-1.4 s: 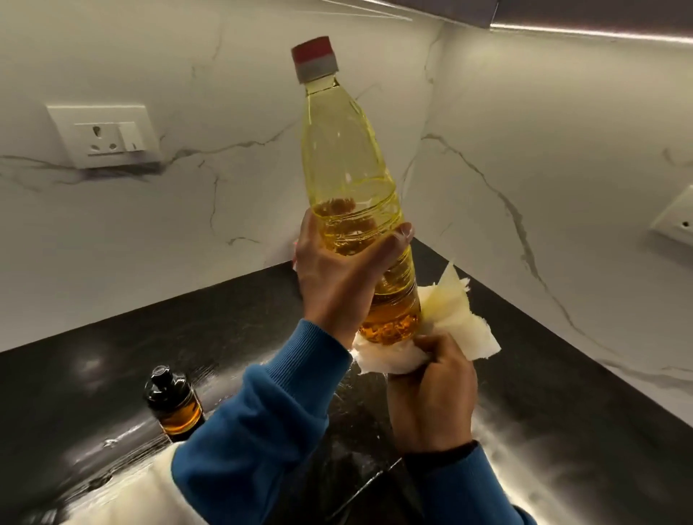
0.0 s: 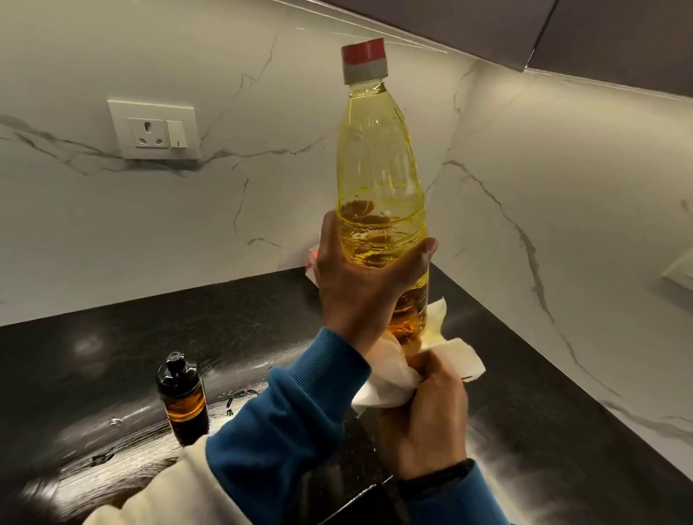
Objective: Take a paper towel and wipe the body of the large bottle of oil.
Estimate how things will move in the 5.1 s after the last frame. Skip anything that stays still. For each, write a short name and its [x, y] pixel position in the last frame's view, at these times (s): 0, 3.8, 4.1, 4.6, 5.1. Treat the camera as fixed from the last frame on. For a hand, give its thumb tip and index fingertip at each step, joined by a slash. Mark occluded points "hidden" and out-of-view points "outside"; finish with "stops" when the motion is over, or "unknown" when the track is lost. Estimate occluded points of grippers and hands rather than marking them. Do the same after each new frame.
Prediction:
large oil bottle with red cap: [381, 206] hidden [336, 229] [357, 249] [353, 253]
oil-stained white paper towel: [422, 357] hidden [377, 376] [411, 310] [408, 248]

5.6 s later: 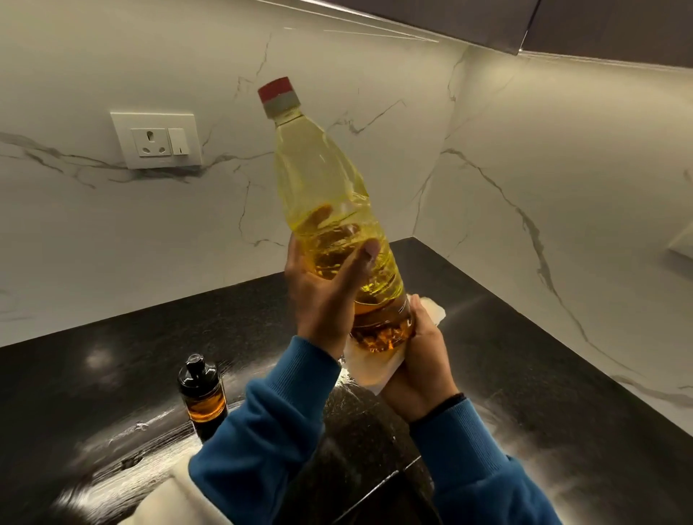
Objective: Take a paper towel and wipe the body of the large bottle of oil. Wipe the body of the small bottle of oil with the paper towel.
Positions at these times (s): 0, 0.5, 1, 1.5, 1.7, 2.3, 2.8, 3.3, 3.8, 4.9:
large oil bottle with red cap: [338, 222] [351, 235] [356, 238] [349, 264] [361, 288] [371, 311] [352, 330] [330, 311] [328, 307] [334, 304]
oil-stained white paper towel: [388, 355] [399, 348] [389, 363] [420, 313] [384, 248] [441, 203] [370, 250] [390, 306] [350, 358] [289, 397]
left hand: [371, 246]/[328, 215] [392, 272]/[336, 224] [398, 269]/[336, 224] [382, 291]/[340, 244] [400, 309]/[371, 260] [388, 345]/[372, 283] [384, 347]/[361, 292] [353, 340]/[322, 294] [353, 328]/[323, 293] [243, 389]/[233, 384]
right hand: [414, 297]/[365, 289] [417, 318]/[382, 314] [408, 319]/[368, 310] [443, 284]/[412, 303] [377, 271]/[394, 210] [460, 188]/[438, 198] [362, 265]/[361, 254] [413, 285]/[393, 283] [354, 332]/[343, 336] [283, 361]/[284, 377]

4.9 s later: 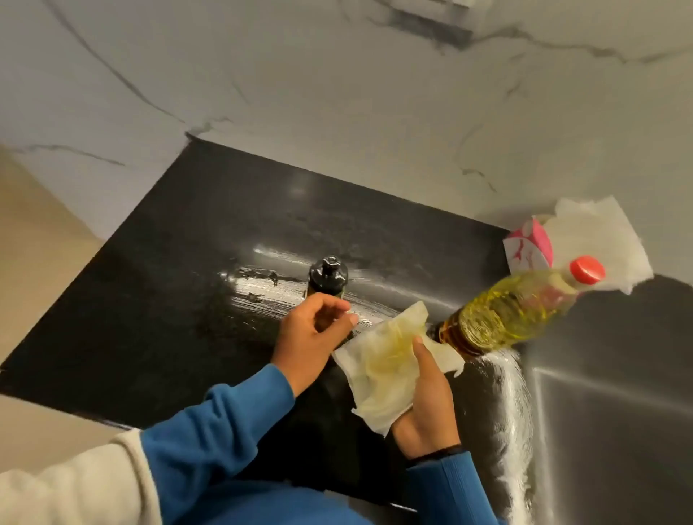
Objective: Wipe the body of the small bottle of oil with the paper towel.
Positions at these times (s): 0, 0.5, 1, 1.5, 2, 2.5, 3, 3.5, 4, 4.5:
small oil bottle with black cap: [327, 281] [329, 282] [333, 281] [331, 276] [325, 272] [330, 273] [333, 272] [333, 274] [330, 272] [333, 268]
oil-stained white paper towel: [388, 364] [389, 308] [378, 264] [335, 295] [326, 293] [346, 294] [361, 278] [357, 251] [345, 253] [392, 256]
left hand: [354, 321]/[349, 310] [343, 311]/[327, 258] [343, 307]/[335, 271] [342, 282]/[335, 275] [333, 279]/[340, 255] [340, 289]/[339, 255] [340, 289]/[339, 254] [339, 292]/[339, 254] [341, 292]/[334, 266] [353, 283]/[336, 250]
right hand: [406, 330]/[396, 337] [372, 302]/[396, 293] [379, 278]/[381, 276] [335, 322]/[340, 278] [335, 311]/[323, 269] [352, 319]/[345, 280] [358, 294]/[355, 296] [359, 277]/[360, 252] [347, 274]/[349, 241] [386, 270]/[384, 253]

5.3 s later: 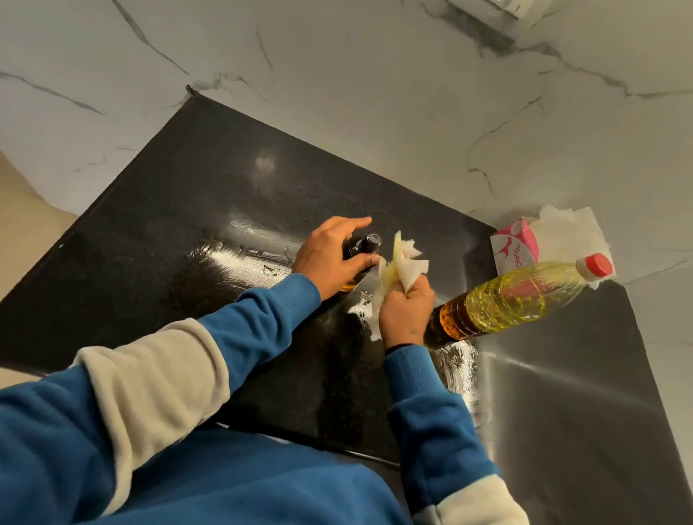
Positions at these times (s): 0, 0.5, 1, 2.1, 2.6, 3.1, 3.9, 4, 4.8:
small oil bottle with black cap: [357, 258] [350, 278] [348, 277] [364, 273] [365, 268] [375, 265] [366, 264] [365, 265] [378, 269]
oil-stained white paper towel: [396, 273] [387, 295] [363, 278] [380, 285] [390, 273] [389, 271] [396, 273] [390, 272] [400, 272]
left hand: [376, 257]/[366, 218] [389, 254]/[386, 214] [386, 252]/[370, 244] [385, 278]/[387, 258] [381, 278]/[393, 262] [382, 280]/[398, 253] [377, 272]/[398, 250] [375, 277]/[397, 252] [394, 282]/[381, 253]
right hand: [395, 289]/[392, 281] [386, 297]/[380, 296] [342, 301]/[352, 288] [361, 289]/[353, 289] [370, 280]/[364, 276] [366, 279]/[363, 275] [375, 271]/[382, 259] [364, 282]/[380, 265] [390, 287]/[378, 281]

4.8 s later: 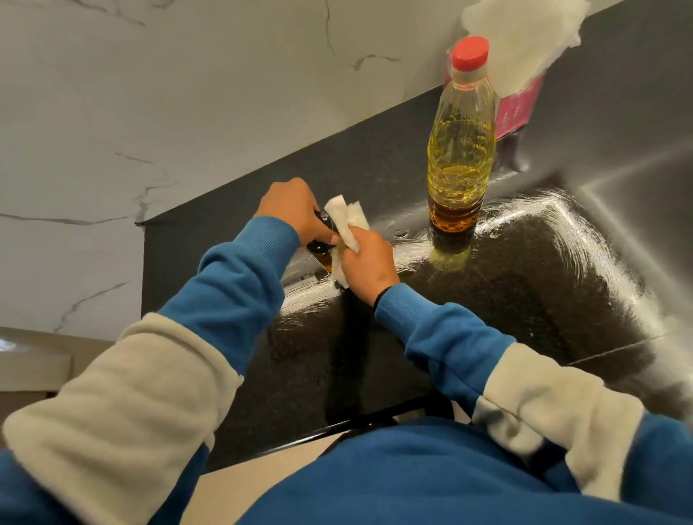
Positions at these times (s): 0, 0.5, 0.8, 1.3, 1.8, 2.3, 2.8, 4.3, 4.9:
small oil bottle with black cap: [322, 240] [324, 239] [324, 236] [327, 237] [331, 248] [330, 249] [335, 246] [335, 246] [325, 250]
oil-stained white paper towel: [345, 225] [346, 224] [344, 224] [346, 221] [357, 241] stops
left hand: [341, 240]/[316, 225] [332, 246]/[326, 210] [328, 248]/[327, 212] [322, 254]/[331, 217] [342, 244]/[311, 215] [336, 247]/[321, 217] [330, 258]/[331, 217] [341, 256]/[327, 218] [353, 260]/[326, 240]
right hand: [347, 245]/[335, 248] [351, 249]/[339, 250] [349, 245]/[340, 244] [350, 244]/[343, 242] [360, 267]/[359, 262] [359, 269]/[355, 259] [360, 265]/[359, 252] [362, 263]/[359, 258] [365, 265]/[362, 263]

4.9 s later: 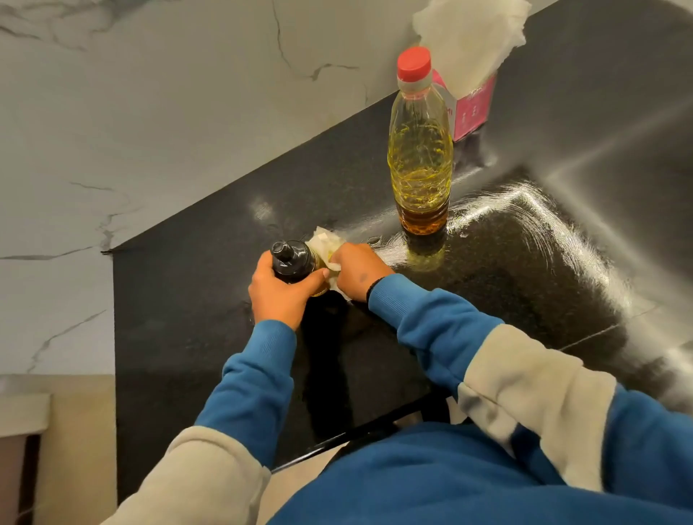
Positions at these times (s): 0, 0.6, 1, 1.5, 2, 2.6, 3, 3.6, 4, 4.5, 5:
small oil bottle with black cap: [297, 265] [260, 209] [222, 165] [242, 170] [256, 181] [242, 191] [244, 196] [255, 208] [273, 201] [278, 197] [278, 197]
oil-stained white paper towel: [326, 251] [314, 176] [310, 204] [317, 211] [324, 214] [317, 216] [316, 247] [315, 230] [315, 214] [314, 203] [311, 199]
left hand: [327, 272]/[297, 254] [289, 201]/[261, 195] [261, 155]/[223, 147] [283, 166]/[240, 157] [299, 182]/[250, 163] [284, 189]/[243, 175] [280, 193]/[231, 176] [296, 217]/[256, 195] [302, 209]/[271, 190] [305, 200]/[276, 186] [302, 200]/[274, 186]
right hand: [340, 276]/[337, 274] [329, 211]/[306, 193] [296, 232]/[280, 227] [297, 234]/[282, 215] [320, 178]/[292, 187] [298, 241]/[289, 231] [309, 256]/[312, 254] [316, 255]/[302, 247] [314, 240]/[303, 236] [312, 229]/[298, 224] [306, 228]/[291, 220]

